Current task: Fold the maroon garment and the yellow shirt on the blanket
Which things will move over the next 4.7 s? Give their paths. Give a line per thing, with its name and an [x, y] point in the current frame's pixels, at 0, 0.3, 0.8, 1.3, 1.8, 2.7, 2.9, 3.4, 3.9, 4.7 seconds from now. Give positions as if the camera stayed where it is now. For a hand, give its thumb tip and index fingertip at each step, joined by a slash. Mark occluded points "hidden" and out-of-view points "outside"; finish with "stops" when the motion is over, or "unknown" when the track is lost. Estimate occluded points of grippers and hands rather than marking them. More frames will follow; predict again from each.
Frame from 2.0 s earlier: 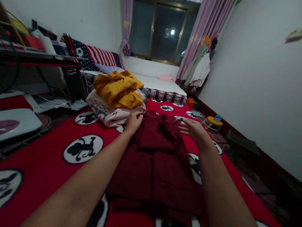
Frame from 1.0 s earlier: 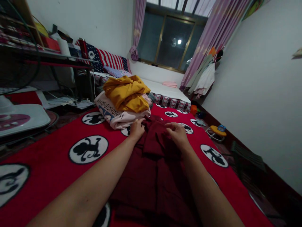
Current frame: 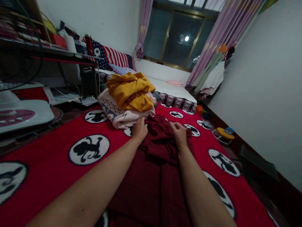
maroon garment: [155, 169] [155, 169] [155, 169] [155, 170] [154, 170] [159, 172] [160, 173] [161, 172] [161, 171] [161, 169]
left hand: [146, 125]/[147, 120] [148, 125]/[148, 119] [149, 124]/[148, 122] [154, 130]/[159, 125] [153, 123]/[154, 125] [163, 134]/[162, 127] [163, 133]/[162, 126] [163, 137]/[163, 127] [163, 128]/[162, 122] [169, 143]/[169, 133]
right hand: [171, 122]/[170, 126] [162, 129]/[161, 119] [166, 125]/[164, 125] [174, 120]/[172, 118] [163, 130]/[162, 120] [183, 115]/[182, 111] [179, 128]/[180, 122] [173, 144]/[172, 143] [190, 120]/[186, 125] [170, 141]/[169, 131]

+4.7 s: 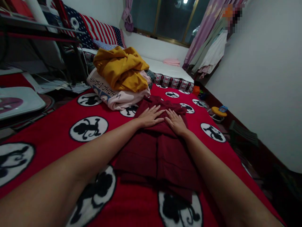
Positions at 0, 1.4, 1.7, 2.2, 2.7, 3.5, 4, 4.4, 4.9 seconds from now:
maroon garment: [158, 142] [159, 140] [163, 136] [162, 112] [165, 116] [163, 115] [164, 113] [173, 103] [174, 110]
left hand: [164, 120]/[164, 111] [131, 147]/[145, 152] [137, 129]/[142, 131] [170, 114]/[169, 108] [161, 104]/[157, 99] [146, 100]/[145, 95] [152, 99]/[148, 93] [153, 89]/[155, 85] [165, 113]/[167, 109]
right hand: [166, 118]/[165, 110] [180, 160]/[169, 155] [192, 145]/[183, 141] [170, 115]/[170, 107] [177, 112]/[182, 108] [184, 109]/[182, 106] [175, 109]/[177, 108] [200, 106]/[197, 100] [190, 109]/[187, 106]

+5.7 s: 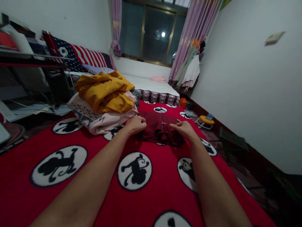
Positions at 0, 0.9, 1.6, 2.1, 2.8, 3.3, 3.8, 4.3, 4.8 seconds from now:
maroon garment: [160, 127] [159, 125] [169, 126] [167, 132] [161, 125] [161, 125] [158, 123] [158, 124] [156, 119]
left hand: [145, 124]/[146, 127] [151, 124]/[153, 115] [155, 125]/[163, 121] [147, 127]/[153, 115] [134, 125]/[140, 124] [143, 124]/[142, 127] [144, 113]/[140, 102] [145, 125]/[144, 121] [144, 124]/[143, 120]
right hand: [171, 125]/[173, 130] [158, 119]/[165, 115] unknown

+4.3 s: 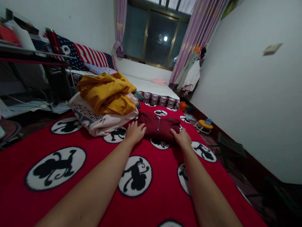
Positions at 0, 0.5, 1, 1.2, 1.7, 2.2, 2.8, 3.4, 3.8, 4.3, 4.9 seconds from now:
maroon garment: [159, 127] [154, 118] [162, 94] [173, 113] [177, 114] [179, 118] stops
yellow shirt: [107, 94] [107, 94] [107, 94] [107, 94] [107, 94] [107, 94] [107, 94] [115, 92] [136, 101] [159, 142] [154, 142]
left hand: [145, 128]/[144, 124] [145, 126]/[143, 122] [144, 129]/[141, 121] [144, 130]/[143, 122] [144, 130]/[144, 126] [145, 130]/[145, 126] [147, 137]/[149, 134] [103, 93]/[97, 88] [155, 130]/[155, 129] [147, 138]/[141, 126] [140, 131]/[141, 130]
right hand: [171, 129]/[181, 130] [167, 118]/[167, 113] [175, 91]/[176, 86] [182, 111]/[186, 106] [165, 116]/[165, 113] [173, 121]/[180, 117] [162, 138]/[167, 132] [163, 137]/[167, 133] [185, 132]/[178, 130] [182, 135]/[178, 134] [145, 145]/[149, 141]

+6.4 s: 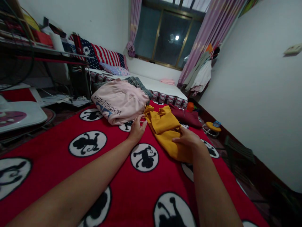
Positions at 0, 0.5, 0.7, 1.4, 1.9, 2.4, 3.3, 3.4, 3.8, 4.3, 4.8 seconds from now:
yellow shirt: [169, 131] [168, 130] [168, 129] [165, 125] [157, 124] [163, 136] [162, 151] stops
pale pink lettered sweatshirt: [119, 101] [119, 101] [119, 101] [119, 101] [119, 101] [119, 101] [121, 100] [121, 99] [123, 97] stops
left hand: [146, 121]/[146, 116] [163, 143]/[170, 142] [170, 152]/[176, 142] [144, 112]/[145, 111] [142, 122]/[142, 112] [148, 132]/[140, 133] [136, 116]/[136, 110] [128, 117]/[128, 107] [124, 115]/[130, 104] [119, 113]/[124, 102] [148, 133]/[154, 130]
right hand: [173, 140]/[176, 131] [169, 134]/[168, 121] [174, 129]/[172, 126] [188, 121]/[188, 120] [156, 139]/[150, 126] [208, 116]/[203, 112] [165, 132]/[167, 128] [165, 132]/[167, 129] [166, 133]/[166, 130] [166, 133]/[166, 130] [172, 130]/[172, 128]

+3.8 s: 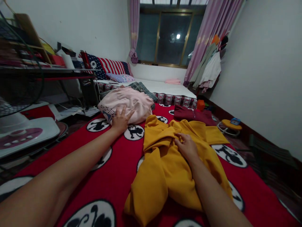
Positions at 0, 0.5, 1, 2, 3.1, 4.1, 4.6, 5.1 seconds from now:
yellow shirt: [171, 161] [171, 161] [172, 161] [166, 154] [167, 152] [166, 139] [169, 143] [166, 146]
left hand: [129, 122]/[134, 110] [124, 120]/[129, 109] [155, 141]/[161, 137] [158, 135]/[156, 128] [157, 134]/[155, 128] [143, 117]/[142, 108] [158, 145]/[167, 147] [126, 172]/[141, 163]
right hand: [175, 139]/[175, 135] [176, 138]/[176, 135] [182, 135]/[182, 133] [191, 135]/[199, 130] [224, 129]/[238, 125] [200, 118]/[214, 109] [167, 143]/[164, 138] [217, 197]/[218, 174]

